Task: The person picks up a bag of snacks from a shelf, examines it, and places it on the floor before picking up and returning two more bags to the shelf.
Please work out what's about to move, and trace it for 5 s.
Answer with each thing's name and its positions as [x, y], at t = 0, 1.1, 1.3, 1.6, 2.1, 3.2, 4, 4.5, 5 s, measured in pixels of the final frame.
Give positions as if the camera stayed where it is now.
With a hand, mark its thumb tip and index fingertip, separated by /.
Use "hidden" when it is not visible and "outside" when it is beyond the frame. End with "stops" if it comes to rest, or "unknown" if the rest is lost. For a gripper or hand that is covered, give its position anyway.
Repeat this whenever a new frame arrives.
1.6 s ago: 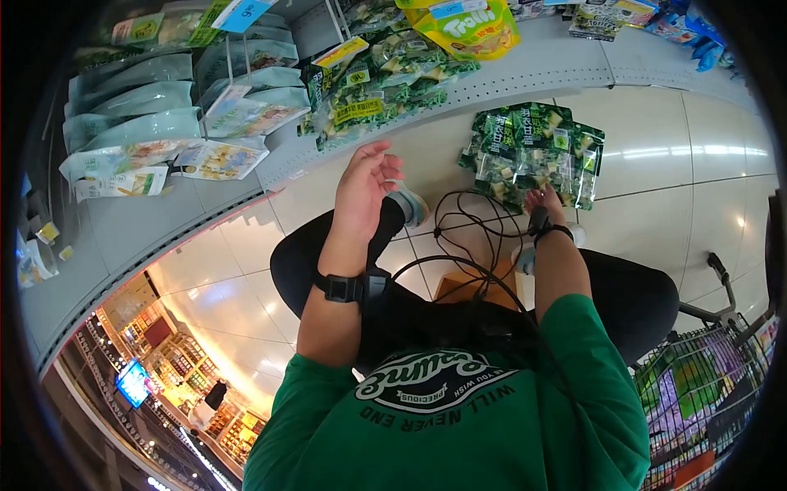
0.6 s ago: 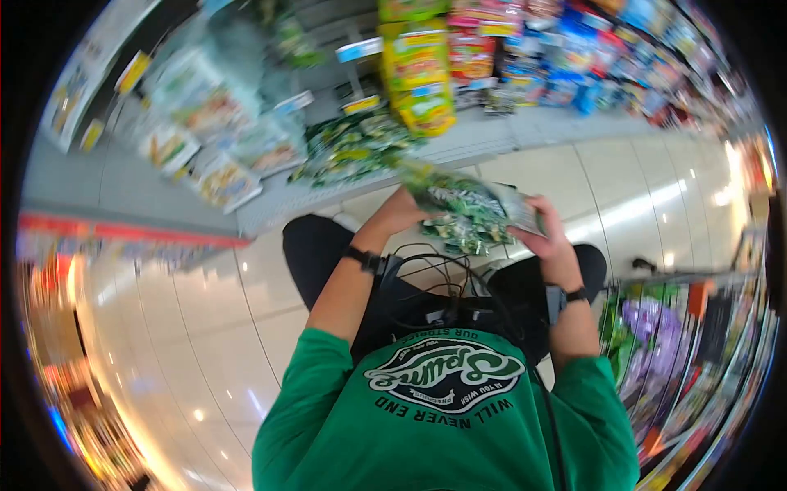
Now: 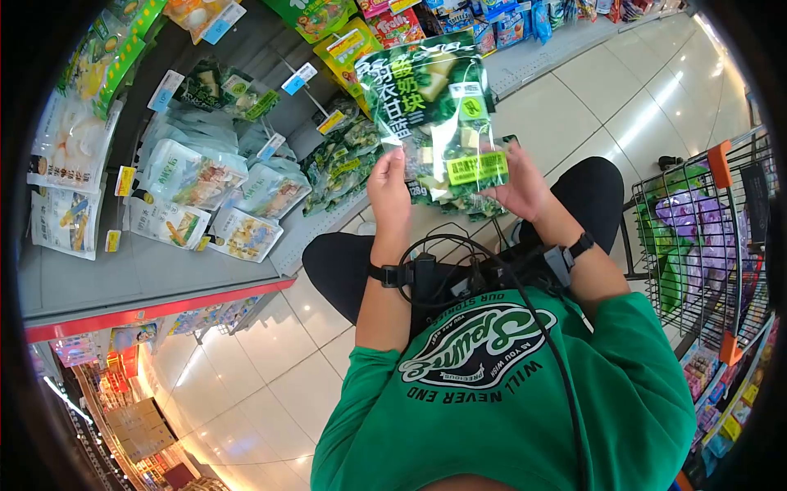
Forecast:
green kale yogurt cube bag: [432, 119] [344, 131] [287, 145] [228, 134] [227, 118] [229, 95] stops
green kale yogurt cube bag: [504, 163] [504, 163] [504, 163] [504, 163] [504, 163] [504, 163] [504, 163] [505, 168] [522, 148]
left hand: [399, 152]/[405, 149] [358, 193]/[360, 180] [309, 199]/[313, 189] [257, 181]/[262, 173] [247, 162]/[252, 155] [293, 182]/[301, 177] [298, 158]/[316, 156] [305, 150]/[322, 147] [325, 155]/[331, 156]
right hand: [507, 143]/[476, 142] [430, 177]/[419, 146] [500, 147]/[492, 129] [554, 164]/[551, 154] [560, 167]/[560, 162] [519, 154]/[521, 155] [505, 193]/[505, 196] [519, 191]/[516, 199] [539, 149]/[536, 153]

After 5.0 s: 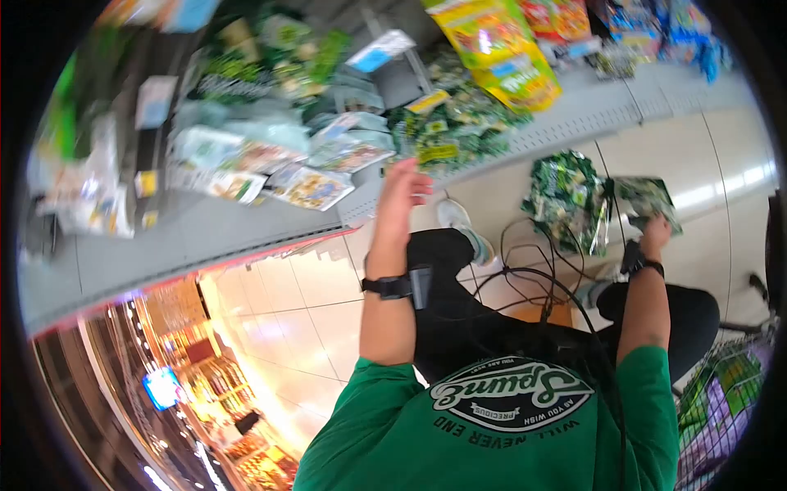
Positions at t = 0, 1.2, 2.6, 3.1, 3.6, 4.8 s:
green kale yogurt cube bag: [644, 203] [616, 232] [457, 185] [280, 121] [270, 97] [287, 93]
left hand: [408, 169]/[418, 164] [506, 354]/[498, 329] [471, 314]/[482, 289] [324, 214]/[327, 200] [310, 181]/[315, 168] [303, 190]/[311, 178]
right hand: [660, 213]/[655, 213] [638, 326]/[604, 303] [597, 343]/[582, 289] [707, 298]/[712, 286] [705, 303]/[708, 293] [700, 299]/[705, 292]

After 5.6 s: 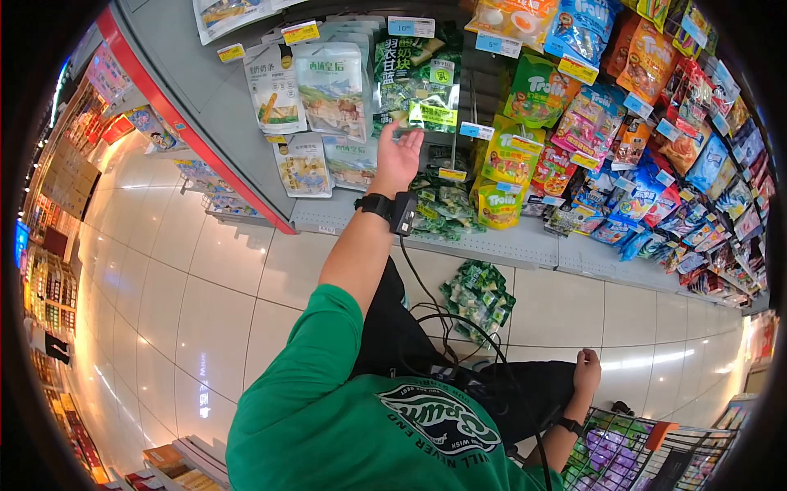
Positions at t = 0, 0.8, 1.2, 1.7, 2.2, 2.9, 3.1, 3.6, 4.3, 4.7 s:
green kale yogurt cube bag: [478, 297] [478, 297] [478, 297] [478, 297] [479, 292] [533, 300] [543, 305] [558, 278] [460, 204] [491, 231]
left hand: [395, 122]/[398, 126] [430, 177]/[439, 178] [426, 215]/[430, 217] [435, 222]/[437, 222] [430, 218]/[431, 220] [445, 242]/[446, 240] [443, 249]/[446, 248] [465, 287]/[477, 280] [454, 245]/[462, 237] [456, 253]/[466, 247]
right hand: [583, 352]/[585, 352] [581, 353]/[585, 353] [552, 306]/[545, 305] [478, 330]/[477, 336] [475, 325]/[468, 328] [543, 317]/[545, 317] [568, 322]/[565, 324] [594, 318]/[594, 311] [508, 324]/[506, 310] [570, 290]/[565, 275]

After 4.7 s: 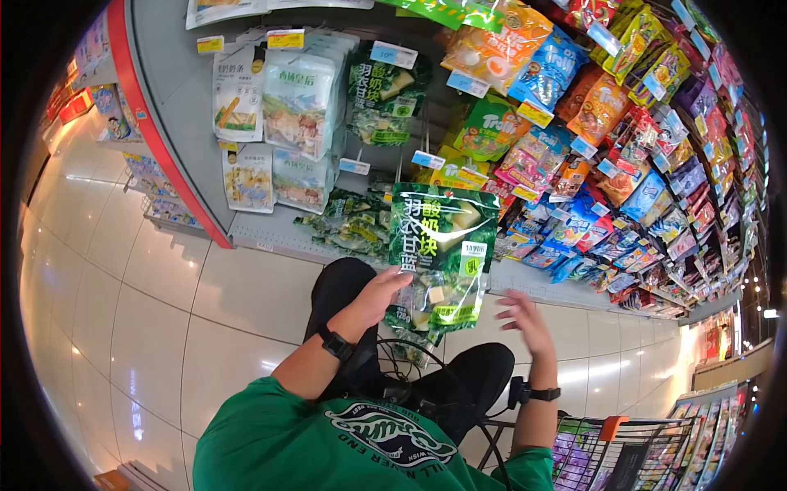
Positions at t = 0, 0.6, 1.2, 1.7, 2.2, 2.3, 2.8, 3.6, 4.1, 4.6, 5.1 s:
green kale yogurt cube bag: [440, 255] [438, 236] [420, 196] [388, 123] [383, 127] [386, 123] [381, 135] [383, 124] [381, 117] [386, 105] [386, 105]
left hand: [409, 275]/[416, 270] [407, 271]/[415, 260] [387, 253]/[396, 244] [376, 173]/[376, 173] [368, 173]/[368, 172] [371, 171]/[370, 170] [367, 184]/[367, 180] [371, 167]/[371, 166] [367, 151]/[377, 157] [358, 142]/[368, 153] [382, 224]/[389, 227]
right hand: [514, 308]/[508, 295] [469, 293]/[453, 290] [464, 294]/[454, 282] [484, 324]/[481, 323] [483, 323]/[480, 322] [483, 323]/[480, 322] [484, 322]/[481, 321] [484, 323]/[481, 322] [484, 323]/[481, 322] [507, 343]/[503, 341] [514, 366]/[515, 366]

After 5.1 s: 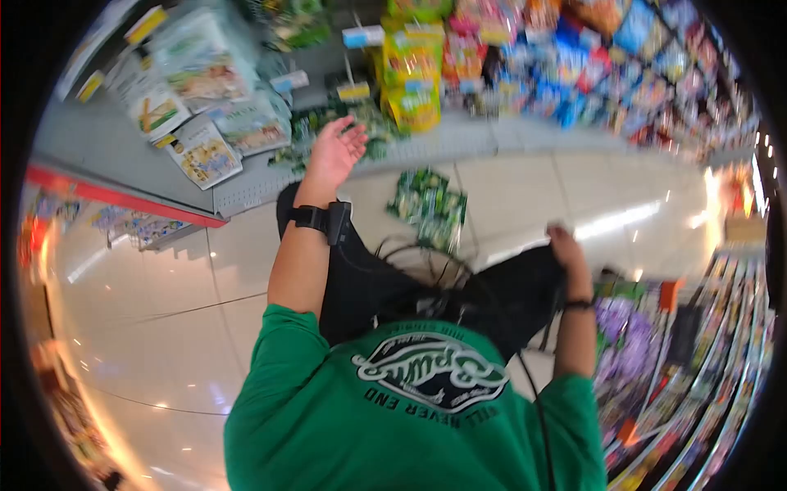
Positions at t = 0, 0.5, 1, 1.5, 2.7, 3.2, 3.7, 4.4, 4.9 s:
green kale yogurt cube bag: [441, 218] [441, 218] [441, 218] [445, 218] [503, 168] [493, 137] [458, 109] [278, 38] [285, 27]
left hand: [338, 122]/[349, 122] [319, 146]/[325, 145] [355, 131]/[359, 134] [375, 127]/[378, 131] [473, 201]/[467, 160] [442, 154]/[440, 153] [433, 191]/[432, 172] [280, 91]/[287, 86] [278, 72]/[287, 71]
right hand: [547, 230]/[549, 228] [474, 206]/[470, 209] [451, 241]/[446, 246] [455, 243]/[452, 251] [512, 219]/[492, 215] [531, 197]/[498, 184] [502, 183]/[484, 166] [559, 243]/[562, 239] [562, 245]/[563, 243]

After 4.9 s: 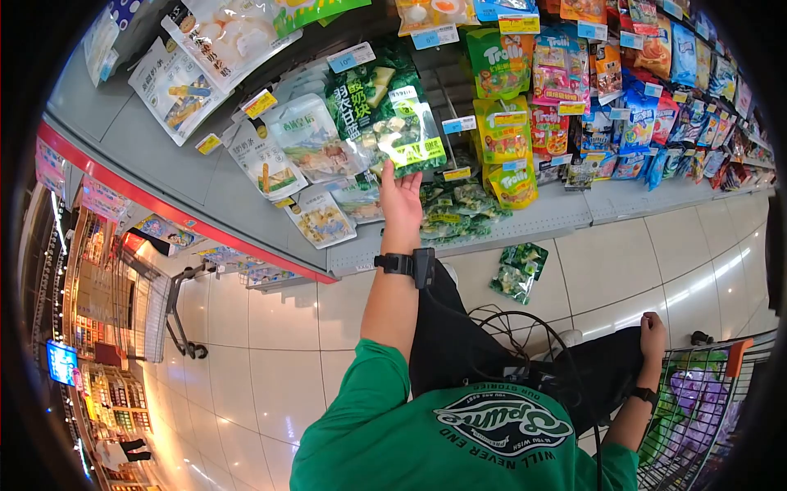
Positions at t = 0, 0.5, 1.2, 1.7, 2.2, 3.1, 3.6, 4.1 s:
green kale yogurt cube bag: [387, 117] [386, 95] stops
green kale yogurt cube bag: [519, 273] [519, 273] [519, 273] [519, 273] [520, 271] [558, 273] [481, 208] [390, 208]
left hand: [388, 164]/[395, 161] [397, 146]/[398, 152] [504, 263]/[502, 267] [485, 283]/[482, 292] [496, 289]/[487, 290] [556, 275]/[549, 281] [513, 260]/[498, 269] [493, 352]/[469, 355]
right hand: [645, 318]/[646, 315] [644, 315]/[645, 314] [649, 325]/[650, 324] [654, 327]/[654, 326] [650, 311]/[650, 310] [636, 292]/[639, 296] [514, 304]/[529, 244] [456, 321]/[460, 271]

